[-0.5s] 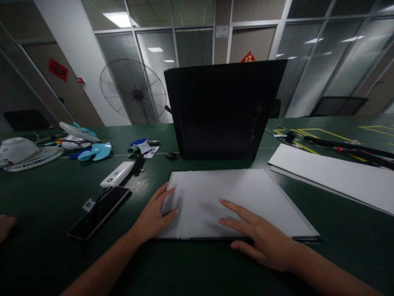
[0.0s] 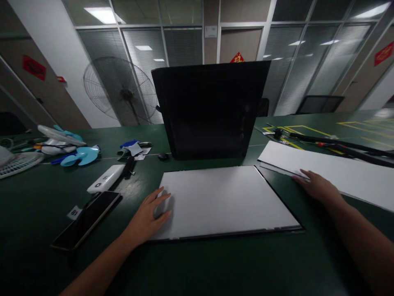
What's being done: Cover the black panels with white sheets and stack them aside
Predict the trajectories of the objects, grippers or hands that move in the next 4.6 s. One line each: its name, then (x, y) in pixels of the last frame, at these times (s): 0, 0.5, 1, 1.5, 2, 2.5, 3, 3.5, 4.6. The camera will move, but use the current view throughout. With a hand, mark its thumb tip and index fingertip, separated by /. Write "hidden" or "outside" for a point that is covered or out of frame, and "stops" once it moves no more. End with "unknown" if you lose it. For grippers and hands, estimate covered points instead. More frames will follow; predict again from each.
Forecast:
opaque white sheet: (329, 170) (328, 179) (255, 191) (218, 199) stops
frosted translucent sheet: hidden (322, 172) (322, 172) (322, 172) (322, 172) (329, 173) (329, 188) (257, 205) (222, 198)
left hand: (169, 210)/(170, 195) (169, 212)/(171, 197) (165, 205)/(167, 192) (167, 208)/(162, 189) (162, 205)/(167, 191) (159, 206)/(167, 191) (160, 205)/(165, 191) (167, 202)/(165, 190) (166, 207)/(167, 192)
right hand: (296, 176)/(303, 171) (302, 173)/(306, 175) (243, 205)/(235, 197) (234, 213)/(225, 199) (267, 180)/(268, 174) (292, 177)/(299, 171) (288, 174)/(289, 172) (225, 244)/(211, 219) (239, 205)/(236, 188)

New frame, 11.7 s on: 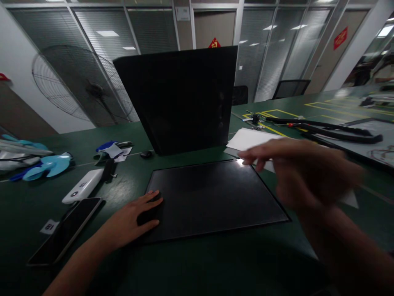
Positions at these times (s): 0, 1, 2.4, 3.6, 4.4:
frosted translucent sheet: hidden hidden hidden (282, 155) (292, 158)
opaque white sheet: (271, 148) (271, 148) (281, 152) (205, 193) (206, 196)
frosted translucent sheet: hidden (302, 156) (206, 195) hidden hidden
left hand: (157, 220)/(163, 199) (153, 221)/(159, 199) (158, 210)/(155, 190) (153, 203)/(150, 187) (153, 205)/(153, 191)
right hand: (260, 152)/(245, 144) (263, 154)/(262, 151) (255, 157)/(256, 151) (203, 231)/(193, 220) (262, 151)/(262, 152)

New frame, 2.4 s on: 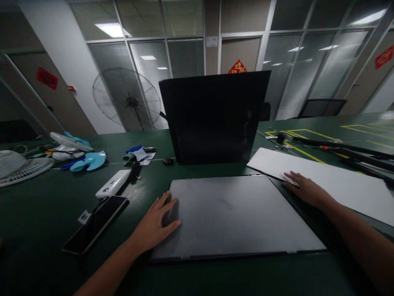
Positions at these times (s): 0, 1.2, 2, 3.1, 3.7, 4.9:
glossy translucent sheet: hidden hidden hidden (338, 186) (342, 188) (247, 208)
frosted translucent sheet: hidden (327, 184) (335, 189) (231, 213) (226, 215) (226, 215)
opaque white sheet: (320, 179) (232, 212) (231, 215) stops
left hand: (178, 221)/(176, 199) (174, 212)/(172, 195) (174, 214)/(174, 199) (177, 214)/(177, 194) (176, 214)/(176, 196) (169, 205)/(173, 194)
right hand: (285, 180)/(284, 173) (227, 256)/(215, 240) (294, 175)/(292, 175) (227, 265)/(209, 239) (286, 179)/(293, 173) (225, 246)/(219, 219)

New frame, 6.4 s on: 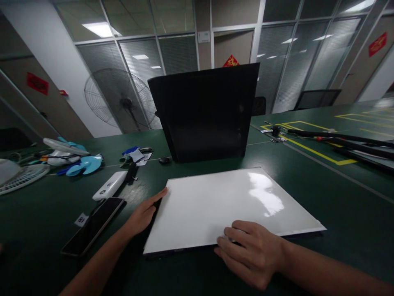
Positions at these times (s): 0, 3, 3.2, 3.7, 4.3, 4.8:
black flat panel: hidden hidden (222, 231) (214, 217) stops
glossy translucent sheet: (225, 208) (298, 157) (298, 157) (298, 157) (302, 155) (309, 175)
opaque white sheet: (225, 210) (296, 157) stops
left hand: (154, 207)/(168, 190) (158, 194)/(162, 186) (152, 191)/(160, 191) (170, 212)/(164, 191) (170, 212)/(164, 191) (172, 210)/(165, 190)

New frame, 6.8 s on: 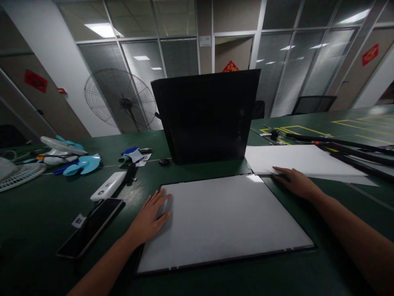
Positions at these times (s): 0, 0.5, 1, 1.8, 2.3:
frosted translucent sheet: (299, 160) (299, 162) (295, 197) (218, 218) (219, 216)
right hand: (277, 178)/(273, 169) (273, 181)/(267, 173) (255, 195)/(248, 191) (209, 203)/(205, 191) (270, 173)/(268, 167)

